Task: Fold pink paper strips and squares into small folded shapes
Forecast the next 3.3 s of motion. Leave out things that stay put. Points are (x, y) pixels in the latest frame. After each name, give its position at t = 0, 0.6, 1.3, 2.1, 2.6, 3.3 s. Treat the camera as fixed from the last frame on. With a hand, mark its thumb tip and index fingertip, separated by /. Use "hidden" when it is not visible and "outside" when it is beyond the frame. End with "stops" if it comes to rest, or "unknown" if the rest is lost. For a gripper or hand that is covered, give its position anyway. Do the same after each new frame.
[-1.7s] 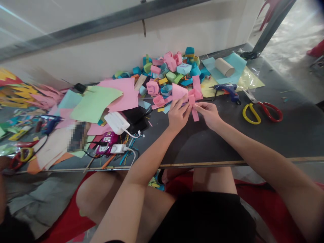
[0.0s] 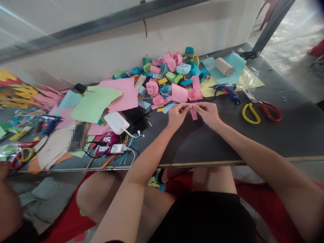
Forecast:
left hand: (192, 105)/(190, 106) (192, 107)/(191, 110) (192, 106)/(191, 113) (191, 103)/(190, 107) (189, 102)/(188, 109) (194, 106)/(193, 103)

